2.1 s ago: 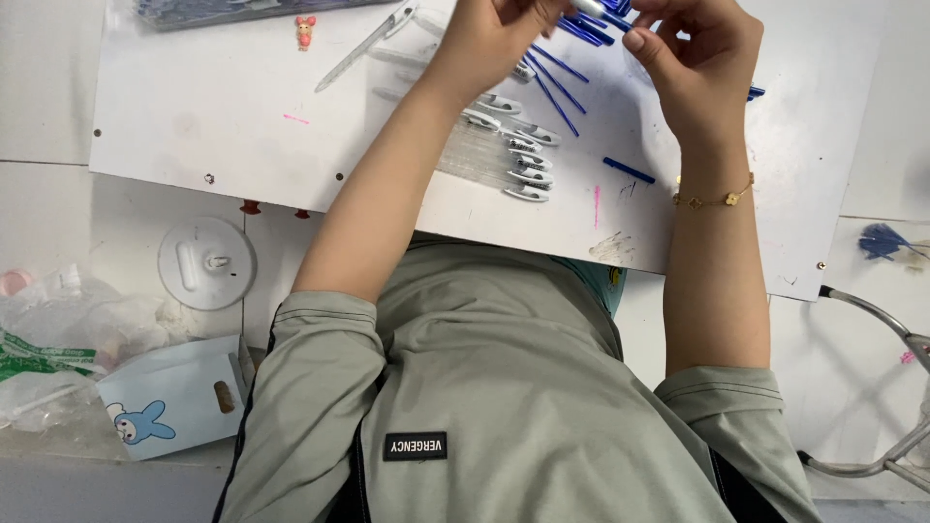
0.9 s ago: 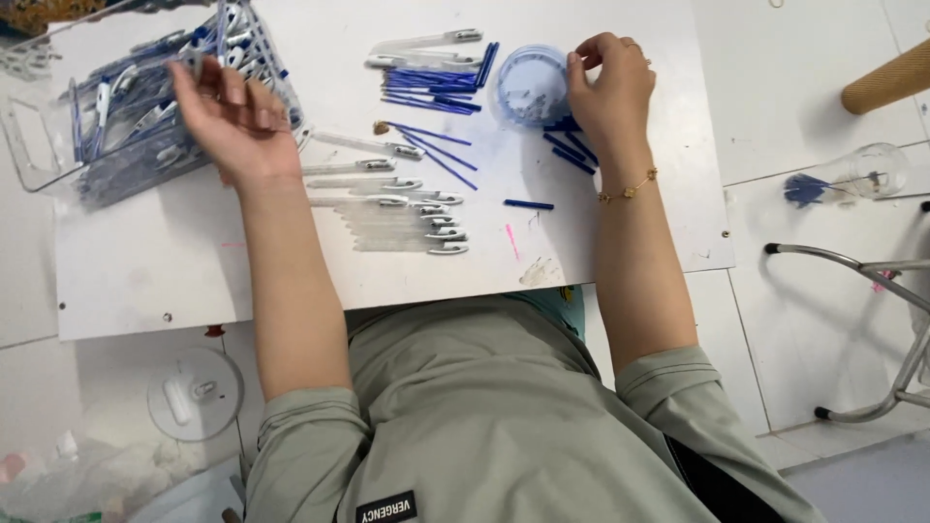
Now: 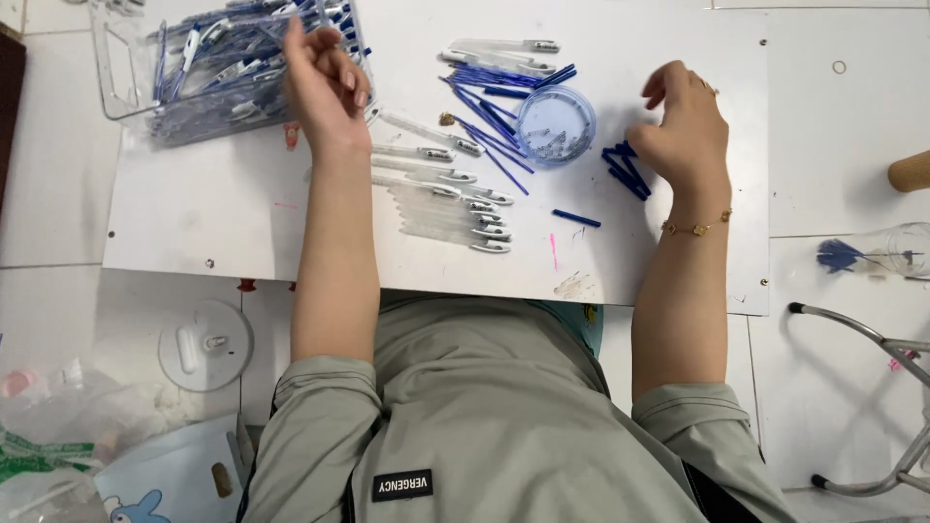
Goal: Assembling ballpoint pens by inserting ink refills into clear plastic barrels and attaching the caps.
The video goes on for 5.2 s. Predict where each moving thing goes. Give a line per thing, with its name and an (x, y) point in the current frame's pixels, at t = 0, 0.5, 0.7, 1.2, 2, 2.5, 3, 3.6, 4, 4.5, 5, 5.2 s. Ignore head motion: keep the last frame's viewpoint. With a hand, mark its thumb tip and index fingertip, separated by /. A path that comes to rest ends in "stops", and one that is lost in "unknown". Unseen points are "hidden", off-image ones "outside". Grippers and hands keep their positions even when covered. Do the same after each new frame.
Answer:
blue ink refill: hidden hidden hidden hidden hidden hidden hidden (478, 76) (508, 110) (513, 116) stops
blue pen cap: (619, 150) (611, 115) (606, 106) (608, 88) (616, 83) (599, 97) stops
left hand: (296, 24)/(342, 43) (426, 51)/(427, 79) (476, 102)/(476, 103) (497, 147)/(504, 134) (501, 158)/(487, 153) (490, 120)/(453, 126) (484, 137)/(467, 138) (473, 90)/(467, 92) (498, 106)/(492, 109) (501, 110)/(504, 113) (505, 114)/(508, 117) (504, 114)/(511, 113)
right hand: (651, 135)/(647, 104) (628, 126)/(614, 110) (609, 112)/(602, 103) (622, 97)/(608, 73) (631, 102)/(613, 100) (609, 116)/(604, 117) (553, 137)/(557, 120) (558, 145)/(560, 124) (576, 126)/(566, 121) (571, 117)/(556, 102) (548, 120)/(545, 117) (545, 120)/(543, 116)

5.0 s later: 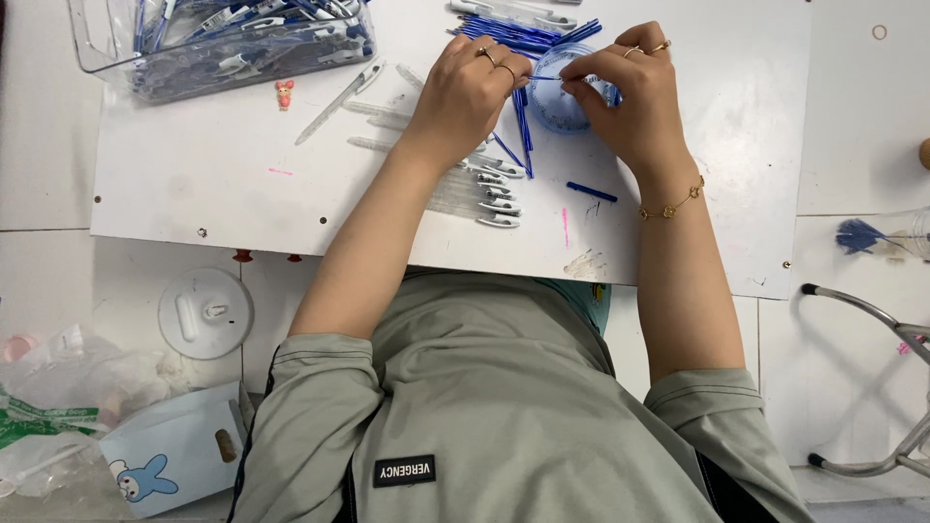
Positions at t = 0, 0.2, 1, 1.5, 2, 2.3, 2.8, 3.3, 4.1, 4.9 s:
left hand: (520, 71)/(523, 74) (518, 71)/(527, 69) (514, 72)/(528, 76) (501, 75)/(530, 84) (525, 68)/(530, 82) (515, 69)/(519, 87) (523, 70)/(522, 87) (533, 78)/(534, 79) (542, 75)/(544, 75) (535, 73)/(542, 88)
right hand: (567, 78)/(564, 74) (564, 77)/(562, 73) (557, 83)/(555, 80) (552, 84)/(545, 73) (561, 75)/(548, 60) (577, 69)/(561, 52) (571, 68)/(564, 73) (567, 58)/(570, 51) (581, 44)/(576, 98) (562, 63)/(575, 57)

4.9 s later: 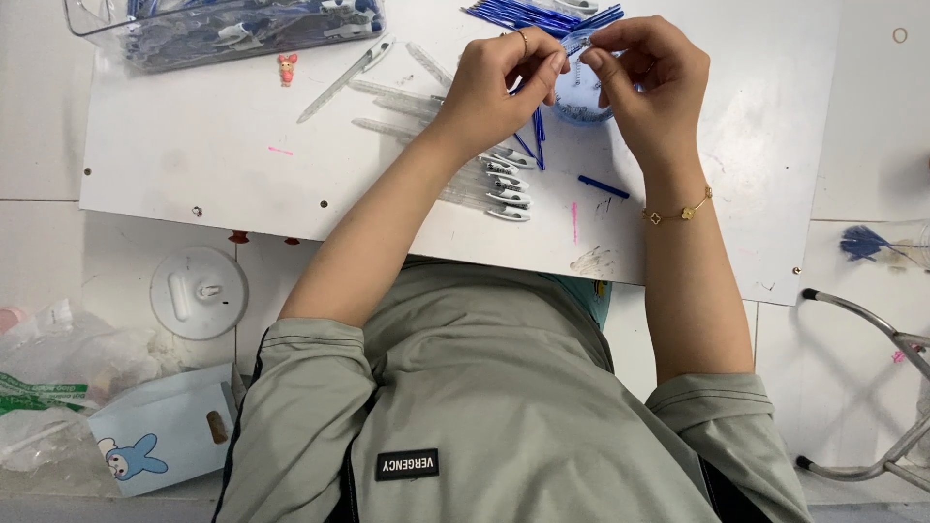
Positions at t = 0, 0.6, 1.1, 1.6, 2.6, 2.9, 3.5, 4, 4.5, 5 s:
blue ink refill: (561, 58) (540, 76) (565, 68) (550, 80) (551, 86) (546, 70) (553, 73) (548, 55) (550, 62) (553, 63)
left hand: (557, 61)/(563, 77) (565, 73)/(561, 64) (566, 75)/(572, 69) (567, 74)/(561, 81) (577, 92)/(578, 91) (574, 76)/(569, 72) (570, 79)/(570, 75) (553, 58)/(553, 49) (559, 62)/(558, 57) (560, 65)/(561, 56)
right hand: (585, 51)/(599, 46) (594, 49)/(586, 80) (591, 50)/(584, 84) (568, 64)/(597, 138) (626, 32)/(617, 136) (588, 54)/(572, 55) (593, 49)/(591, 85) (618, 29)/(618, 71) (596, 51)/(597, 50) (581, 57)/(583, 58)

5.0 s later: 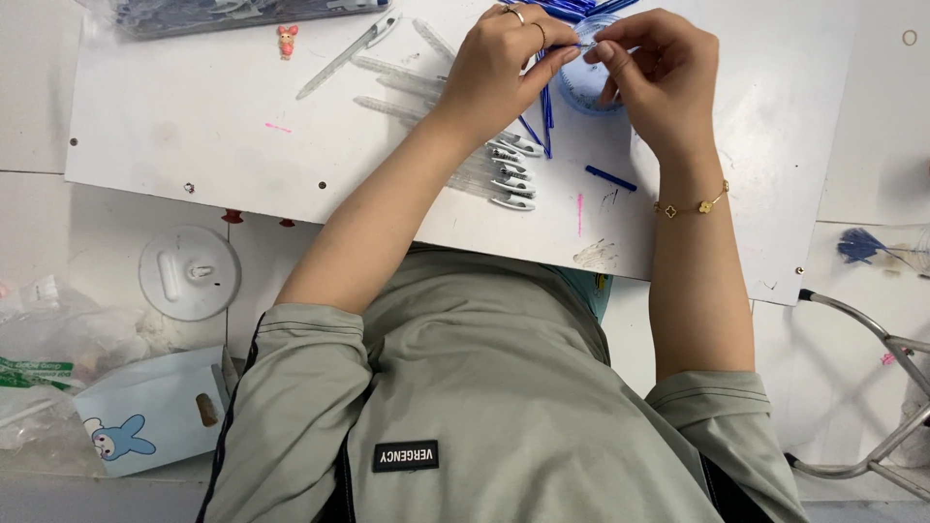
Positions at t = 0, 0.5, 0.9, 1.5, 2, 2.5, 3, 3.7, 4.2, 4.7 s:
blue ink refill: (570, 46) (572, 48) (564, 46) (568, 46) (570, 25) outside outside outside (540, 3) (560, 84)
clear pen barrel with white clip: hidden hidden hidden hidden hidden outside (578, 2) (663, 13) outside outside
left hand: (577, 49)/(578, 40) (575, 52)/(582, 39) (576, 51)/(582, 38) (578, 51)/(583, 37) (566, 31)/(570, 18) outside (535, 5)/outside outside outside/(553, 25) (575, 73)/(577, 101)
right hand: (599, 42)/(601, 43) (602, 37)/(607, 41) (602, 39)/(606, 43) (606, 39)/(612, 40) outside (600, 16)/(593, 12) (607, 20)/(612, 13) outside/(665, 53) outside/(669, 7) (661, 1)/outside

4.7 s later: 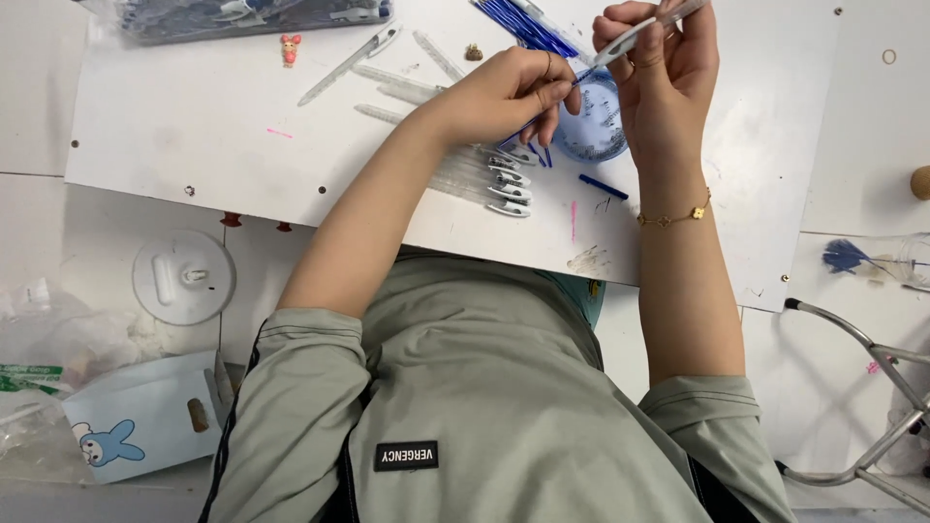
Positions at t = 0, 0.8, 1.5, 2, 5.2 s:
blue ink refill: (555, 99) (559, 65) (569, 76) (566, 69) hidden
clear pen barrel with white clip: (657, 20) (660, 35) (670, 46) (676, 38) hidden
left hand: (570, 89)/(571, 115) (567, 60)/(574, 78) (584, 80)/(579, 95) (574, 74)/(589, 88) unknown
right hand: (651, 23)/(654, 19) (612, 44)/(630, 38) (613, 57)/(620, 49) (623, 44)/(632, 41) (539, 83)/(524, 77)

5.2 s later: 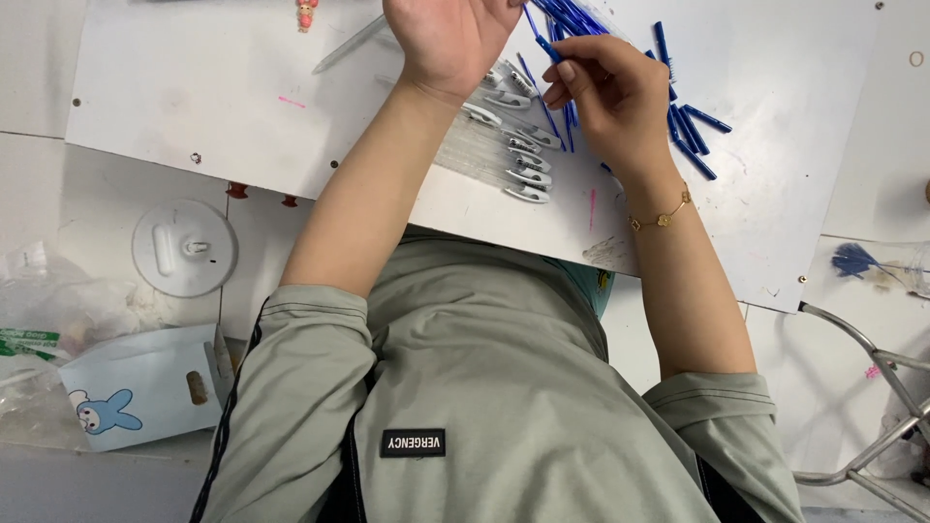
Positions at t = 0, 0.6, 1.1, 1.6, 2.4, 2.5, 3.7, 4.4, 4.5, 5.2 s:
clear pen barrel with white clip: hidden (568, 10) (600, 3) (601, 2) hidden hidden hidden hidden hidden hidden
blue pen cap: (551, 52) (577, 34) (619, 66) (628, 61) hidden hidden hidden hidden hidden hidden
small metal spring: hidden hidden hidden hidden hidden hidden (706, 53) (716, 35) hidden hidden
blue ink refill: hidden hidden hidden hidden hidden hidden hidden (564, 101) (564, 101) (541, 90)
right hand: (568, 61)/(552, 53) (576, 48)/(571, 37) (635, 56)/(637, 3) (621, 65)/(640, 11) (625, 33)/(637, 26) (590, 66)/(603, 36) (564, 92)/(578, 96) (711, 47)/(724, 27) (717, 52)/(715, 42) (701, 43)/(694, 36)

